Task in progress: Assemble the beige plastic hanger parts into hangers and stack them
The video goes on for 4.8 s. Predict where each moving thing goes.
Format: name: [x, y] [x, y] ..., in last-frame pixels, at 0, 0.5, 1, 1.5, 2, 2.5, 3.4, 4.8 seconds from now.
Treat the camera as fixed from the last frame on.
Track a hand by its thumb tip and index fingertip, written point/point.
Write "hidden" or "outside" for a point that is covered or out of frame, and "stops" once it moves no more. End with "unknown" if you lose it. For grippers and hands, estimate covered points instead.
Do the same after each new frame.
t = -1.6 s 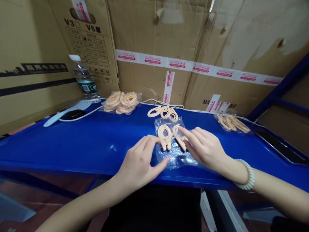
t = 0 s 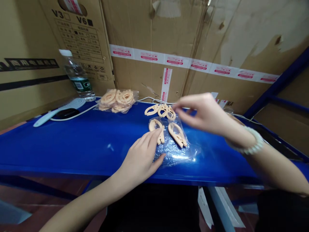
folded beige plastic hanger: [163, 110] [163, 110] [162, 111] [176, 112] [159, 129] [156, 128] stops
folded beige plastic hanger: [170, 113] [170, 113] [170, 113] [170, 113] [170, 113] [170, 113] [179, 109] [185, 128]
left hand: [162, 151]/[164, 130] [154, 149]/[163, 149] [158, 149]/[166, 142] [157, 147]/[163, 134] [154, 146]/[161, 133] [158, 149]/[165, 140] [163, 144]/[168, 144] [161, 142]/[166, 141]
right hand: [176, 111]/[171, 115] [169, 110]/[158, 108] [171, 109]/[164, 109] [191, 112]/[187, 112] [161, 148]/[161, 149] [175, 108]/[168, 108] [183, 116]/[179, 117] [201, 126]/[196, 120]

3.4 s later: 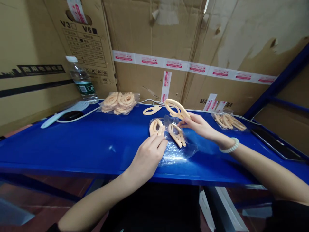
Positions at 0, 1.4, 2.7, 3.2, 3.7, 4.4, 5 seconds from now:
folded beige plastic hanger: [178, 110] [182, 127] [175, 134] [175, 134] [175, 134] [175, 134] hidden
folded beige plastic hanger: [152, 110] [152, 110] [152, 110] [156, 106] [197, 155] [169, 146] [173, 136]
left hand: [163, 144]/[167, 145] [161, 142]/[166, 141] [161, 144]/[166, 143] [159, 143]/[165, 142] [160, 141]/[164, 142] [159, 137]/[163, 139] [159, 141]/[163, 142]
right hand: [182, 117]/[179, 118] [198, 126]/[194, 120] [162, 109]/[157, 108] [164, 104]/[162, 107] [209, 155]/[202, 150] [168, 166]/[168, 166] [193, 141]/[178, 142]

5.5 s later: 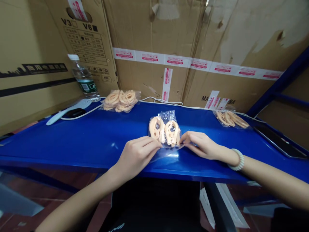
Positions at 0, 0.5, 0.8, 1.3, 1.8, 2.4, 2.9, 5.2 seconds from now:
clear plastic hanger bag: [166, 134] [164, 135] [164, 136] [167, 134] [166, 134] [164, 133] [169, 160] [231, 116]
folded beige plastic hanger: [156, 129] [156, 132] [156, 131] [158, 131] [158, 132] [157, 131] [160, 157] hidden
folded beige plastic hanger: [172, 133] [172, 135] [172, 135] [172, 135] [172, 134] [172, 132] [181, 157] hidden
left hand: [158, 147]/[162, 148] [163, 175]/[164, 143] [155, 147]/[161, 144] [155, 138]/[161, 136] [151, 140]/[158, 139] [147, 152]/[162, 136] [150, 174]/[166, 172] [206, 132]/[205, 128]
right hand: [186, 144]/[184, 147] [186, 143]/[186, 147] [184, 139]/[186, 145] [179, 136]/[183, 137] [180, 138]/[177, 134] [185, 144]/[165, 133] [191, 188]/[172, 164] [216, 96]/[224, 100]

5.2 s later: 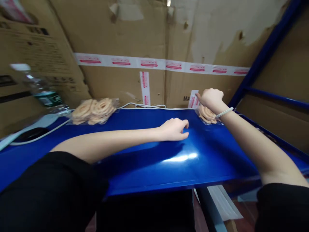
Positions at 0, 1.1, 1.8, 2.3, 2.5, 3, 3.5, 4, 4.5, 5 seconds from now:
clear plastic hanger bag: [94, 110] [95, 106] [93, 104] [95, 96] [117, 99] [152, 143] [151, 148] [153, 144] [146, 136] [156, 116]
left hand: [187, 133]/[186, 128] [91, 104]/[80, 100] [87, 99]/[83, 95] [93, 95]/[96, 90] [109, 104]/[111, 93] [145, 155]/[153, 149] [136, 132]/[137, 130] [132, 143]/[127, 146] [130, 123]/[124, 126] [145, 97]/[140, 97]
right hand: [195, 94]/[203, 97] [98, 100]/[106, 100] [95, 99]/[104, 98] [105, 96]/[106, 94] [127, 104]/[126, 101] [165, 119]/[165, 118] [173, 144]/[171, 155] [166, 140]/[158, 126] [158, 149]/[148, 129] [164, 137]/[158, 118]

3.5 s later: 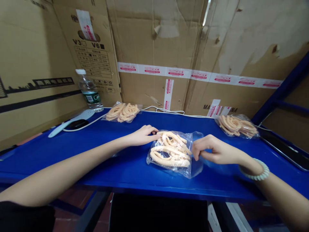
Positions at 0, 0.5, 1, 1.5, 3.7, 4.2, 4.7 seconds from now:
clear plastic hanger bag: [173, 152] [173, 148] [168, 139] [180, 122] [129, 106] stops
left hand: [160, 135]/[159, 133] [158, 145]/[151, 147] [158, 126]/[153, 128] [176, 104]/[172, 103] unknown
right hand: [201, 152]/[198, 162] [190, 146]/[181, 132] [183, 154]/[174, 133] [188, 143]/[182, 124] unknown

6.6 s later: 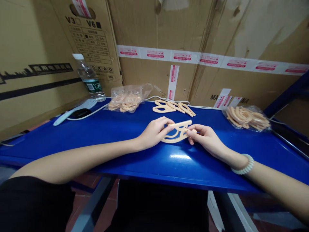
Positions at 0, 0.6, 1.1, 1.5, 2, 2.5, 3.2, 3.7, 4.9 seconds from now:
beige folding plastic hanger: [175, 131] [177, 126] [181, 137] [178, 143] [176, 149] [176, 147] [164, 140] [165, 131] [170, 135]
beige plastic hanger hook: hidden hidden hidden hidden hidden hidden [215, 129] [200, 125] [201, 128]
left hand: [175, 126]/[175, 127] [163, 114]/[161, 115] [181, 138]/[177, 137] [180, 139]/[181, 142] [179, 141]/[175, 147] [179, 141]/[175, 146] [179, 127]/[179, 133] [169, 121]/[171, 118] [172, 114]/[175, 121]
right hand: [186, 131]/[186, 135] [197, 120]/[197, 125] [188, 135]/[188, 132] [188, 139]/[183, 139] [185, 145]/[183, 145] [186, 144]/[185, 146] [203, 125]/[194, 124] [201, 127]/[200, 112] [180, 151]/[173, 149]

